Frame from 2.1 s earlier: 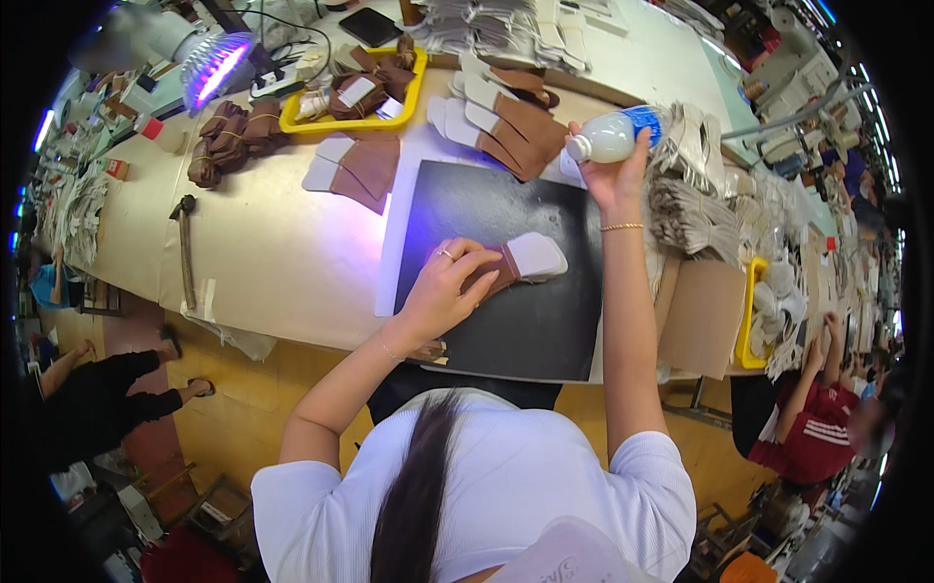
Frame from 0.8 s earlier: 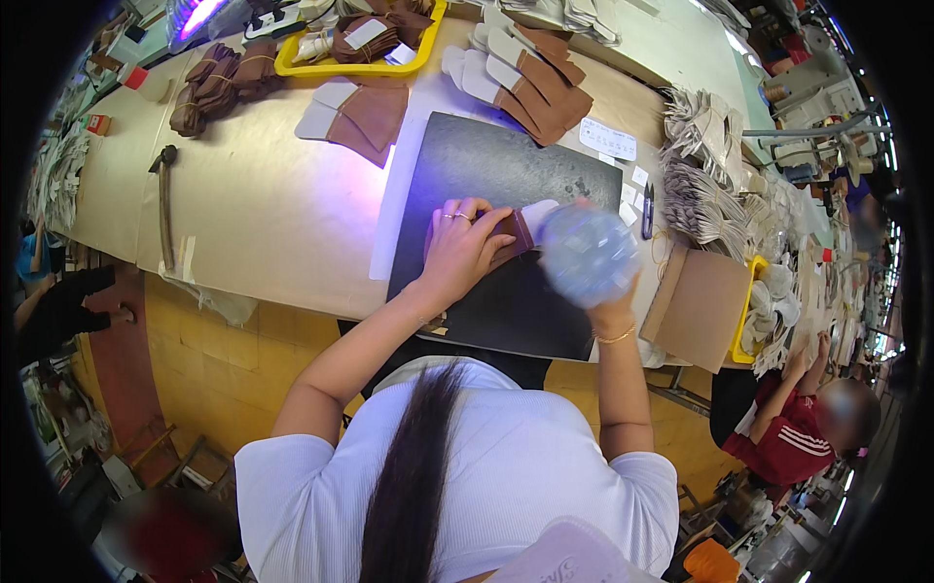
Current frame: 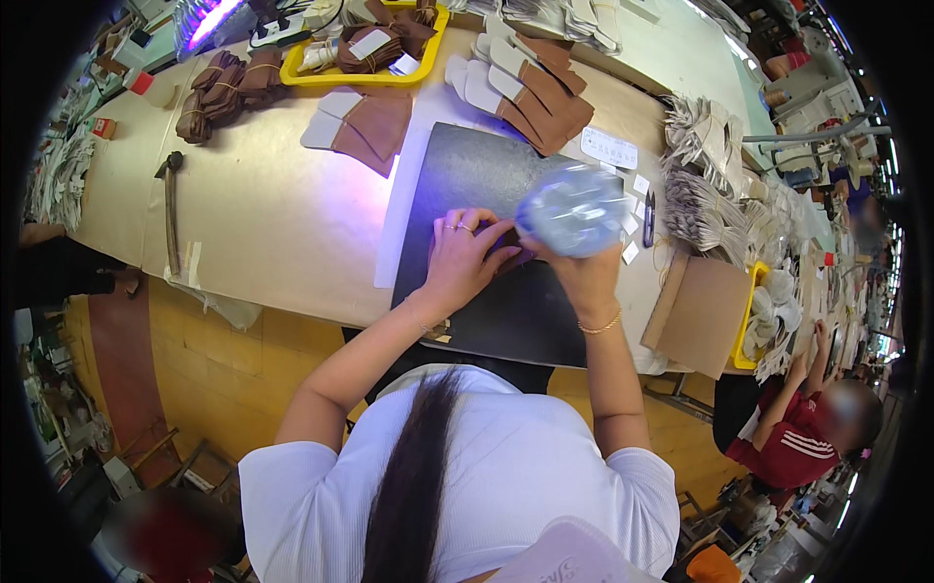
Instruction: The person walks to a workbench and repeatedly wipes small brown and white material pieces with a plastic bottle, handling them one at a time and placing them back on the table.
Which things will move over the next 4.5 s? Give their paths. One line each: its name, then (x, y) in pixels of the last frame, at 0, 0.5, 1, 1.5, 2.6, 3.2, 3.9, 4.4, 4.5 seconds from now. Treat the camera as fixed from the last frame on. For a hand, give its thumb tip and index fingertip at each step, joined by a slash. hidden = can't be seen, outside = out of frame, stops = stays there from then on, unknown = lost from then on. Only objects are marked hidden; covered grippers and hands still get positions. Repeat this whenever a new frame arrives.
plastic bottle with blue label: (572, 210) (606, 172) (599, 240) (667, 262) (696, 283) (703, 288) (668, 247) (685, 275) (688, 273)
brown and white material piece: (511, 242) (511, 242) (511, 242) (511, 242) (493, 258) (529, 109) (538, 111) stops
left hand: (512, 251)/(510, 221) (513, 251)/(510, 222) (506, 240)/(512, 216) (500, 237)/(497, 232) (499, 251)/(504, 178) (528, 119)/(486, 63) (506, 202)/(510, 175) (557, 135)/(548, 119) (558, 131)/(552, 116)
right hand: (527, 237)/(556, 213) (561, 202)/(607, 175) (573, 252)/(626, 218) (626, 276)/(639, 248) (705, 300)/(693, 269) (713, 301)/(699, 273) (649, 264)/(660, 227) (684, 289)/(686, 264) (687, 288)/(686, 259)

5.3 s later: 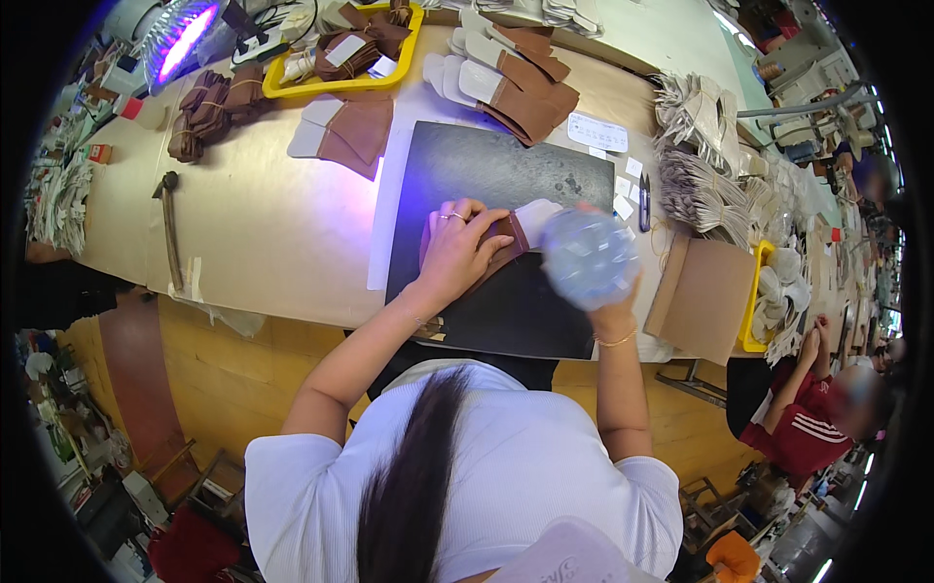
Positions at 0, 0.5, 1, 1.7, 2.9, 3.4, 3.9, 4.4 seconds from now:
plastic bottle with blue label: (588, 257) (628, 204) (649, 196) (597, 260) (700, 285) (701, 283) (604, 236) (637, 212)
brown and white material piece: (512, 233) (512, 233) (512, 233) (512, 233) (514, 134) (523, 77) stops
left hand: (504, 242)/(504, 215) (504, 243)/(503, 215) (505, 243)/(502, 215) (504, 242)/(503, 215) (506, 152)/(507, 133) (515, 78)/(497, 59) (502, 237)/(494, 211) (496, 233)/(496, 215)
right hand: (564, 249)/(584, 214) (569, 227)/(598, 205) (589, 204)/(620, 194) (534, 258)/(576, 220) (673, 282)/(701, 263) (675, 284)/(701, 261) (550, 248)/(577, 209) (561, 230)/(593, 202)

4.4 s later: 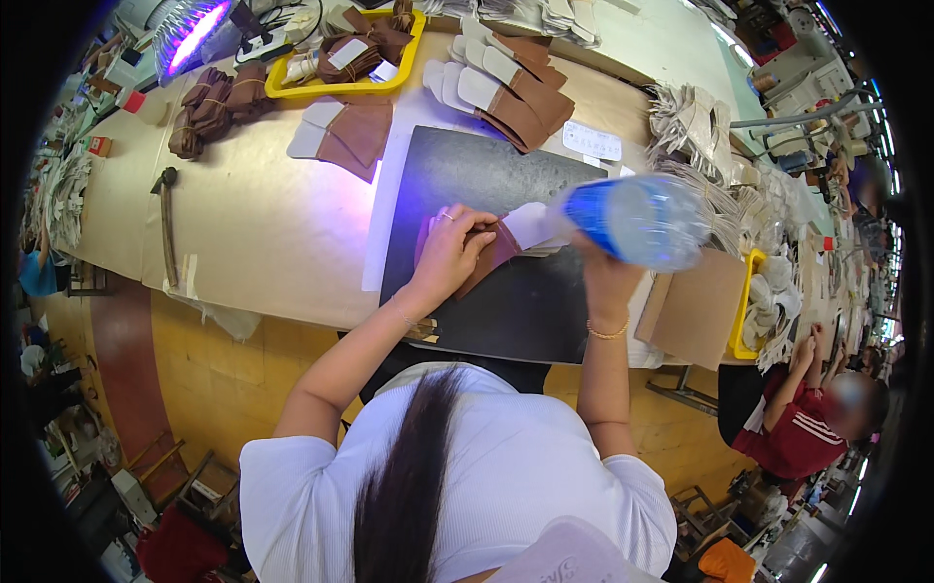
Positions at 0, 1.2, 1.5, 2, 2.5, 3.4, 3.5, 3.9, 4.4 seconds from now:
plastic bottle with blue label: (630, 220) (582, 162) (626, 171) (679, 228) (673, 241) (675, 242) (676, 243) (680, 246) (576, 252)
brown and white material piece: (501, 240) (501, 240) (501, 240) (501, 266) (495, 193) (488, 117) (487, 117) (480, 124) (478, 126)
left hand: (492, 239)/(492, 221) (502, 244)/(492, 228) (499, 247)/(490, 234) (493, 272)/(493, 261) (491, 200)/(481, 151) (475, 135)/(470, 115) (478, 133)/(470, 121) (481, 138)/(462, 119) (498, 241)/(501, 218)
right hand: (557, 236)/(588, 210) (544, 196)/(584, 170) (568, 200)/(606, 176) (648, 228)/(674, 221) (651, 243)/(665, 234) (647, 251)/(671, 234) unknown

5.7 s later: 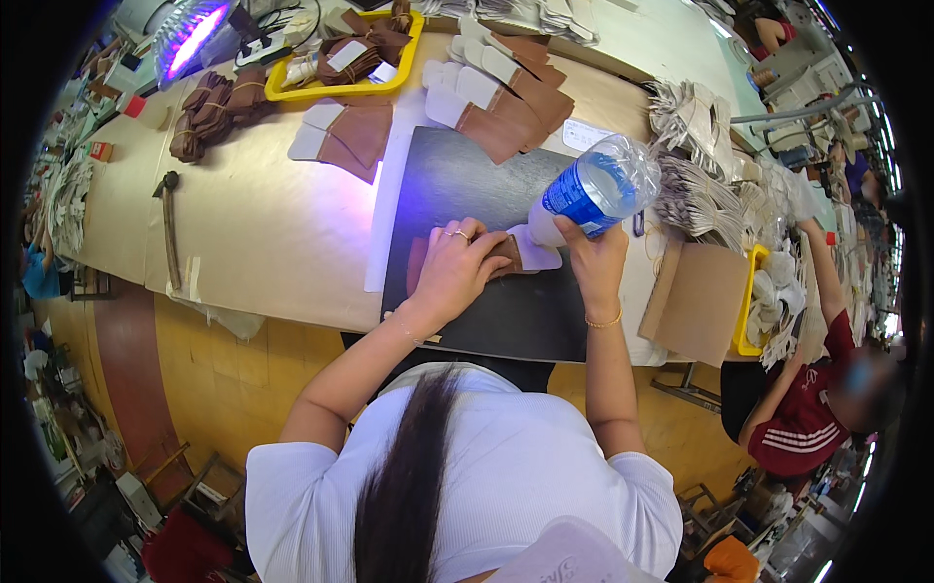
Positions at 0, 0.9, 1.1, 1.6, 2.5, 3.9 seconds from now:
plastic bottle with blue label: (594, 189) (580, 288) (621, 275) (675, 269) (689, 276) (596, 214)
brown and white material piece: (506, 252) (506, 252) (506, 252) (508, 255) (521, 91) (514, 105)
left hand: (504, 262)/(502, 238) (503, 263)/(507, 234) (502, 261)/(505, 237) (501, 265)/(513, 246) (503, 102)/(471, 71) (490, 273)/(491, 251)
right hand: (553, 215)/(576, 202) (533, 299)/(585, 244) (576, 278)/(623, 244) (651, 272)/(678, 254) (679, 282)/(691, 267) (549, 245)/(574, 220)

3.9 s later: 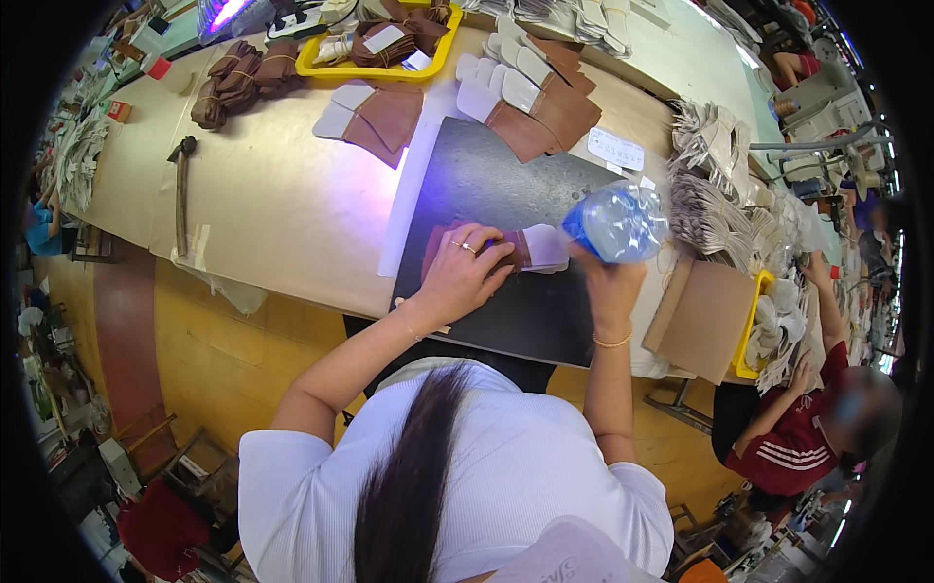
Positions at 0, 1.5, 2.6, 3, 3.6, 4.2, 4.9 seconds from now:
plastic bottle with blue label: (614, 222) (671, 254) (681, 277) (685, 287) (688, 276) (602, 277) (629, 233)
brown and white material piece: (517, 251) (517, 251) (505, 280) (593, 119) (578, 95) stops
left hand: (503, 271)/(507, 248) (505, 256)/(507, 230) (484, 275)/(504, 263) (592, 136)/(575, 94) (523, 146)/(511, 105) (490, 279)/(495, 264) (490, 278)/(497, 261)
right hand: (565, 248)/(591, 226) (639, 266)/(657, 249) (660, 284)/(677, 266) (665, 294)/(680, 280) (669, 284)/(687, 267) (574, 278)/(600, 243) (556, 255)/(582, 230)

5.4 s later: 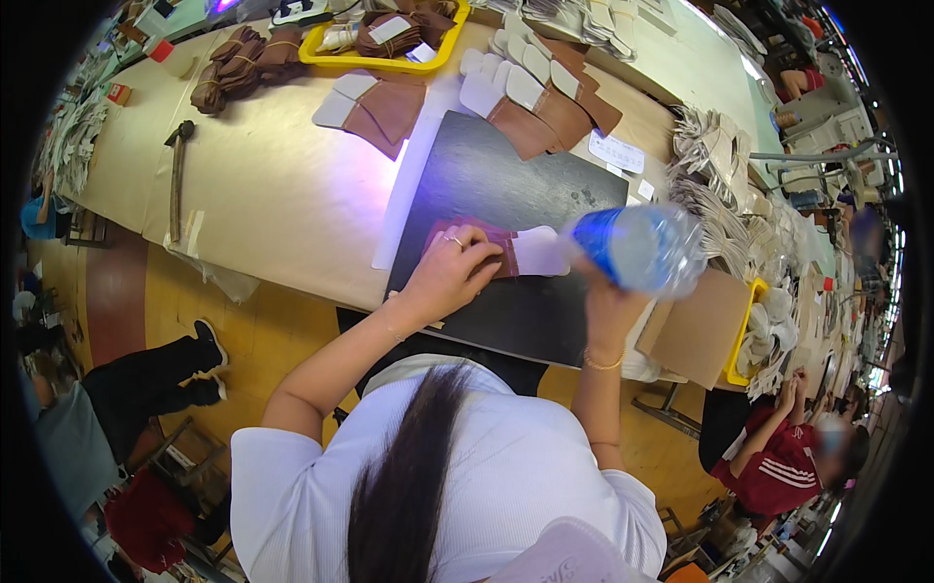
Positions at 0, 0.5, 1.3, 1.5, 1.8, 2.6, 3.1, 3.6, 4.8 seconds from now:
plastic bottle with blue label: (635, 248) (678, 294) (688, 302) (684, 296) (684, 298) (577, 286) (571, 263) (549, 230) (677, 288)
brown and white material piece: (506, 254) (506, 254) (502, 272) (551, 175) (546, 136) (551, 144) stops
brown and white material piece: hidden hidden hidden (499, 249) (499, 249) (499, 249) (499, 249) (499, 249) (499, 269)
left hand: (491, 269)/(496, 249) (495, 260)/(494, 241) (497, 286)/(521, 266) (551, 194)/(546, 155) (539, 141)/(507, 95) (493, 271)/(500, 257) (495, 275)/(503, 260) (496, 273)/(505, 257) (494, 261)/(505, 250)
right hand: (565, 257)/(596, 230) (624, 282)/(666, 262) (686, 309)/(683, 288) (684, 304)/(679, 282) (684, 307)/(680, 282) (535, 287)/(575, 238) (537, 266)/(571, 228) (529, 252)/(559, 217) (637, 278)/(672, 266)

